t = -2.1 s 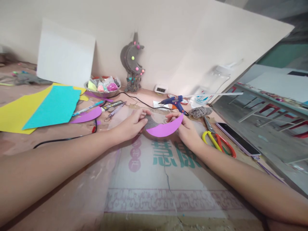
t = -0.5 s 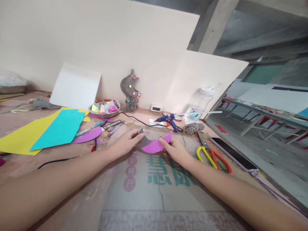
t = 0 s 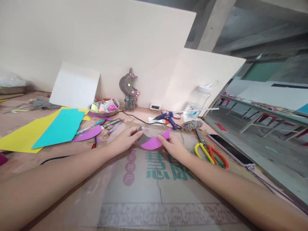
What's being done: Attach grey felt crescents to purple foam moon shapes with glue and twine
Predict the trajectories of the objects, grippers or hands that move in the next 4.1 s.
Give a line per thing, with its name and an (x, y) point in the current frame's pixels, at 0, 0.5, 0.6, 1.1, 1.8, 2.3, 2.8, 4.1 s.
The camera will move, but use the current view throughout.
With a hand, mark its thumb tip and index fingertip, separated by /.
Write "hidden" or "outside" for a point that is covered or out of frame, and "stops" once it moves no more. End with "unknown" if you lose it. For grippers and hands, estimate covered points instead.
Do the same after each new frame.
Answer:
purple foam crescent partly wrapped in grey twine: (152, 142) (152, 143) (152, 143) (151, 138) (147, 141) (148, 145) (147, 145) (145, 143)
left hand: (144, 132)/(139, 139) (144, 131)/(138, 138) (144, 131)/(138, 138) (141, 129)/(139, 133) (140, 129)/(140, 124) (142, 134)/(144, 130) (145, 133)/(144, 132) (144, 132)/(138, 138)
right hand: (157, 136)/(160, 144) (158, 136)/(161, 144) (158, 136)/(161, 144) (157, 136)/(159, 140) (155, 140)/(156, 131) (155, 138)/(155, 143) (152, 143)/(155, 149) (173, 121)/(177, 123)

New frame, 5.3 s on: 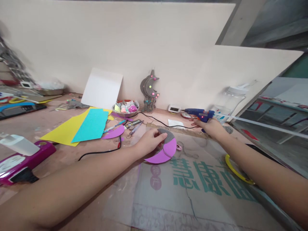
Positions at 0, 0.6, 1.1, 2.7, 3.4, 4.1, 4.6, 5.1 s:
blue hot glue gun: (200, 114) (197, 143) (192, 149) (189, 149) (190, 149) (190, 149) (191, 148) (193, 146)
right hand: (193, 119)/(192, 120) (191, 148)/(187, 151) (185, 153)/(183, 154) (185, 153)/(185, 155) (185, 153)/(185, 154) (185, 153)/(185, 156) (185, 152)/(186, 155) (187, 149)/(189, 153)

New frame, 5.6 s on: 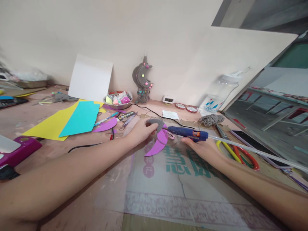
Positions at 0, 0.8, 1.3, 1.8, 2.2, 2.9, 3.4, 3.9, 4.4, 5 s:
blue hot glue gun: (187, 133) (188, 131) (189, 131) (190, 131) (193, 126) (182, 106) stops
right hand: (181, 136)/(179, 136) (182, 135)/(181, 134) (183, 135)/(183, 136) (183, 133)/(181, 132) (188, 130)/(188, 138) (179, 111)/(183, 113) (179, 113)/(183, 114) (183, 116)/(186, 111) (176, 129)/(184, 132) (173, 136)/(171, 139)

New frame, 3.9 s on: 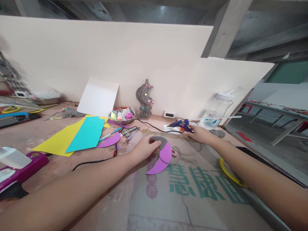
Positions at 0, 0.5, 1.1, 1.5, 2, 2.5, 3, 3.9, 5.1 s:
purple foam crescent partly wrapped in grey twine: (165, 153) (165, 153) (164, 153) (165, 154) (165, 154) (166, 156) (166, 157) (165, 157) (167, 160)
left hand: (160, 144)/(159, 146) (161, 141)/(159, 144) (161, 141)/(157, 145) (161, 142)/(158, 147) (161, 144)/(158, 148) (162, 145)/(159, 149) (163, 146)/(159, 151) (164, 145)/(160, 150) (164, 150)/(160, 157)
right hand: (184, 132)/(186, 127) (177, 146)/(184, 149) (174, 153)/(173, 155) (175, 149)/(173, 141) (172, 155)/(174, 155) (173, 150)/(175, 154) (175, 149)/(175, 152) (173, 153)/(171, 144) (173, 149)/(173, 152)

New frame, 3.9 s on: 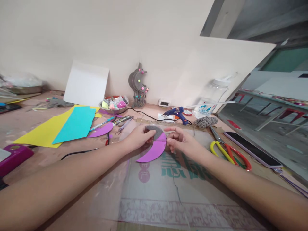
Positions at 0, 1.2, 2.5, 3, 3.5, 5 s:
left hand: (157, 132)/(153, 137) (157, 137)/(154, 143) (158, 136)/(154, 142) (158, 137)/(155, 142) (159, 139)/(154, 144) (159, 136)/(153, 142)
right hand: (166, 139)/(164, 131) (167, 136)/(166, 139) (178, 127)/(175, 122) (167, 137)/(166, 135) (166, 138)/(167, 138) (166, 138)/(168, 145)

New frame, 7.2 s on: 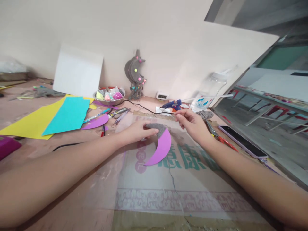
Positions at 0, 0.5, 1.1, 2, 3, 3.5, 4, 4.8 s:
purple foam crescent partly wrapped in grey twine: (164, 141) (160, 143) (161, 142) (156, 146) stops
small metal thread snips: hidden hidden (160, 97) (165, 135) (178, 124) (170, 127) (167, 133) (165, 135)
left hand: (159, 131)/(156, 133) (160, 132)/(156, 136) (159, 128)/(153, 137) stops
right hand: (176, 117)/(174, 118) (160, 125)/(157, 125) (163, 102)/(159, 100) (170, 138)/(161, 130) (175, 123)/(173, 117) (173, 130)/(166, 121) (169, 136)/(166, 130) (169, 137)/(165, 133)

